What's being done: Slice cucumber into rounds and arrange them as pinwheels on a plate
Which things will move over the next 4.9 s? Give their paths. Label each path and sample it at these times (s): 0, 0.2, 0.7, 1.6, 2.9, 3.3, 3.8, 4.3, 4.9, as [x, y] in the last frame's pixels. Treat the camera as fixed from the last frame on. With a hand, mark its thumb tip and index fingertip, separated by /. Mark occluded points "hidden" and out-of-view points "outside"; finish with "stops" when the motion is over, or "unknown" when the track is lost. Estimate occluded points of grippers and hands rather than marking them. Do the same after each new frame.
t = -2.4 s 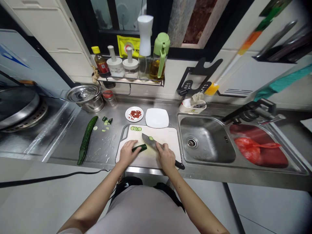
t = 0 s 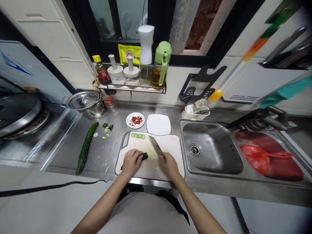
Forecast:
cleaver with black handle: [158, 150] [157, 152] [150, 155] [150, 159] [148, 157] [147, 156] [149, 155] [153, 155] [155, 161]
right hand: [162, 156]/[161, 157] [158, 158]/[157, 160] [154, 162]/[153, 163] [154, 168]/[152, 167] [152, 165]/[150, 164] [151, 163]/[149, 162] [154, 163]/[152, 161] [159, 163]/[156, 158] [160, 165]/[155, 157]

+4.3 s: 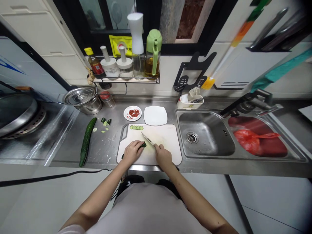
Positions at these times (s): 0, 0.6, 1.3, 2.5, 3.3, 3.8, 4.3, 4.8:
cleaver with black handle: [152, 144] [154, 149] [157, 148] [160, 145] [156, 141] [149, 143] [148, 144] [149, 149]
thin cucumber round: [149, 140] [147, 143] [148, 139] [144, 127] stops
left hand: [143, 147]/[144, 143] [145, 141]/[145, 138] [146, 138]/[147, 139] [143, 126]/[143, 127] [143, 147]/[144, 144] stops
right hand: [157, 149]/[155, 146] [159, 151]/[154, 145] [164, 153]/[159, 146] [166, 149]/[164, 144] [159, 147]/[157, 148] [152, 150]/[152, 151] [152, 151]/[151, 150] [155, 157]/[153, 155]

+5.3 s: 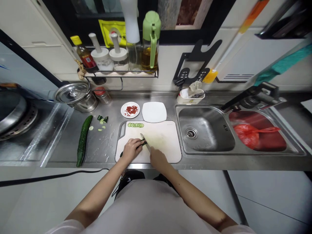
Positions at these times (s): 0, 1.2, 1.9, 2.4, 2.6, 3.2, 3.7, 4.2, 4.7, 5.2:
cleaver with black handle: [147, 146] [146, 143] [153, 141] [155, 140] [156, 142] [159, 142] [159, 142] [159, 142] [158, 140] [153, 140]
thin cucumber round: hidden hidden [150, 137] [152, 135] [151, 137] [146, 129] [144, 125] stops
left hand: [141, 145]/[144, 142] [141, 145]/[144, 142] [140, 145]/[143, 140] [138, 137]/[139, 135] [149, 136]/[148, 133] [144, 129]/[144, 129] [143, 124]/[143, 124] [142, 123]/[142, 123] [136, 138]/[137, 137] [141, 144]/[143, 141]
right hand: [152, 154]/[150, 151] [151, 151]/[149, 149] [159, 145]/[156, 142] [166, 145]/[159, 137] [165, 145]/[159, 138] [168, 148]/[163, 141] [168, 147]/[164, 141] [167, 146]/[164, 140] [164, 145]/[161, 140] [155, 146]/[154, 149]

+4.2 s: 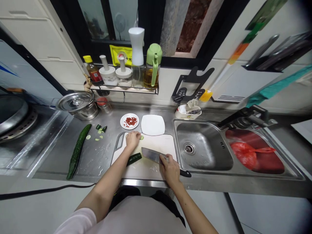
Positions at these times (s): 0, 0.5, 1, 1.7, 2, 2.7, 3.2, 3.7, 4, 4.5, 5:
cleaver with black handle: [156, 157] [155, 154] [149, 154] [144, 156] [144, 158] [142, 158] [143, 159] [142, 157] [143, 157] [149, 153] [150, 156]
left hand: [140, 135]/[140, 136] [133, 151]/[134, 150] [137, 158]/[139, 155] [136, 157]/[139, 154] [136, 157]/[140, 154] [136, 157]/[140, 154] [137, 156]/[141, 155] [137, 156]/[141, 154] [137, 156]/[140, 154] [136, 157]/[139, 154] [131, 154]/[133, 152]
right hand: [163, 162]/[160, 155] [160, 161]/[158, 155] [151, 161]/[150, 164] [146, 164]/[146, 163] [147, 166]/[146, 165] [147, 167]/[145, 165] [147, 167]/[145, 164] [147, 165]/[144, 163] [148, 164]/[146, 162] [157, 160]/[153, 157] [158, 161]/[154, 153]

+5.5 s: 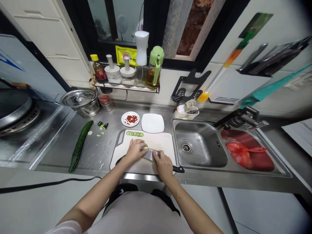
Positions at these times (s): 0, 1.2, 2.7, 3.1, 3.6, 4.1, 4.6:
cleaver with black handle: [152, 155] [159, 153] [164, 150] stops
cut cucumber half: [127, 157] [127, 157] [111, 139] [111, 138] [110, 142] stops
thin cucumber round: [146, 148] [144, 135] stops
left hand: [147, 150]/[148, 147] [143, 133]/[142, 134] [114, 141]/[112, 134] [113, 141]/[111, 134] [130, 139]/[129, 134] [143, 135]/[143, 134] [143, 135]/[143, 134]
right hand: [157, 159]/[153, 152] [165, 160]/[162, 154] [166, 152]/[169, 150] stops

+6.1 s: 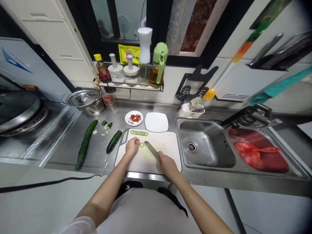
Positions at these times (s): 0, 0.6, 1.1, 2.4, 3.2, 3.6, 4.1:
cleaver with black handle: [155, 153] [152, 154] [149, 154] [149, 152] [154, 159] [166, 154] [168, 152]
thin cucumber round: [142, 145] [142, 145] [142, 145] [141, 145] [142, 144] [142, 144] [133, 138]
left hand: [138, 143]/[139, 141] [138, 143]/[139, 141] [138, 143]/[139, 141] [139, 143]/[138, 141] [138, 143]/[139, 141] [142, 145]/[142, 143] [130, 138]/[132, 137]
right hand: [161, 159]/[159, 158] [160, 160]/[156, 158] [159, 162]/[154, 158] [156, 159]/[152, 156] [161, 167]/[158, 163] [170, 160]/[168, 157] [171, 158]/[170, 156]

